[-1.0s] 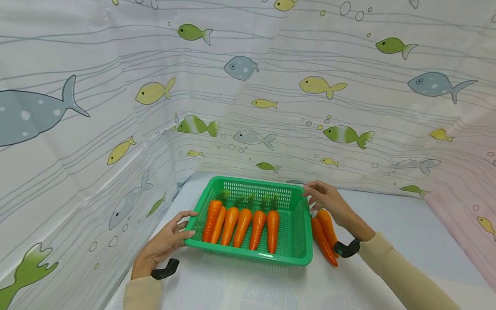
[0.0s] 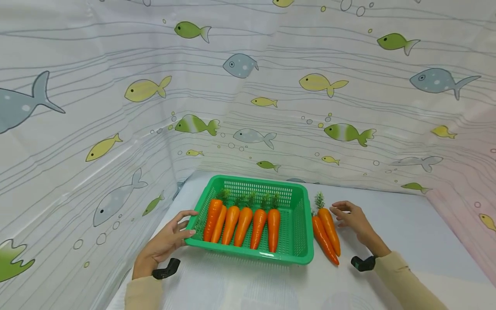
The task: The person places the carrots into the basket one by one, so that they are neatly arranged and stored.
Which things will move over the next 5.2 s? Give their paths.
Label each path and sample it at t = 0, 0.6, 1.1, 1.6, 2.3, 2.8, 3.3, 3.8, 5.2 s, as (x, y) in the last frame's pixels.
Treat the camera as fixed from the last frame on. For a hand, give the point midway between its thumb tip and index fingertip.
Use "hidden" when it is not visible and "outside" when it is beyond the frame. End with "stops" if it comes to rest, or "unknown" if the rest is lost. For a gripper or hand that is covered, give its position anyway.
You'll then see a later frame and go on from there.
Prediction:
light orange carrot with green top: (331, 230) (331, 232) (332, 231) (334, 232) (335, 220) (328, 214) (322, 210) (313, 209) (279, 209)
right hand: (328, 208) (318, 214) (318, 214) (320, 216) (324, 201) (321, 194) (316, 189) (306, 188) (272, 189)

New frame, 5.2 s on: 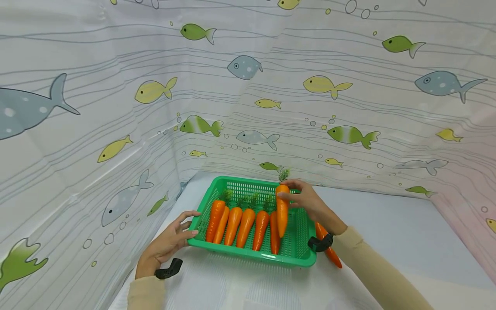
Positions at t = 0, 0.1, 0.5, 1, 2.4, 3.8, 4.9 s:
light orange carrot with green top: (282, 210) (279, 210) (268, 211) (253, 214) (231, 222) stops
right hand: (275, 190) (272, 191) (261, 192) (246, 195) (225, 205) (269, 185) (326, 207)

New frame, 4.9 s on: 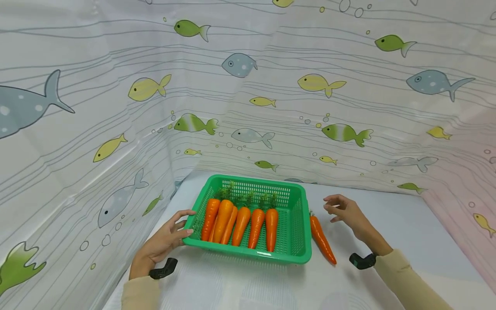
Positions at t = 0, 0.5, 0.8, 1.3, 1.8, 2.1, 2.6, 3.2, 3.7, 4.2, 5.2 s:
dark orange carrot with green top: (322, 239) (324, 240) (324, 240) (328, 240) (333, 233) (332, 225) (329, 210) (320, 202) (308, 202) (290, 202) (263, 207)
right hand: (321, 204) (310, 219) (307, 223) (314, 223) (321, 216) (322, 209) (323, 197) (313, 187) (300, 186) (284, 188) (256, 192)

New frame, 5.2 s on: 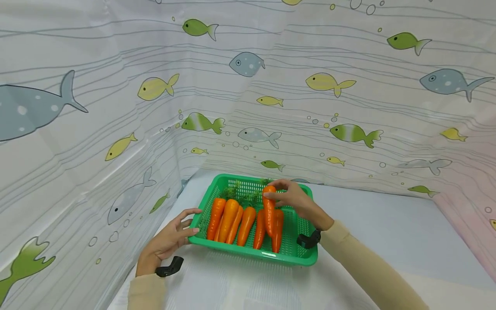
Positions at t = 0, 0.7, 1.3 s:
dark orange carrot with green top: (270, 211) (252, 214) (247, 221)
right hand: (262, 193) (248, 197) (241, 203)

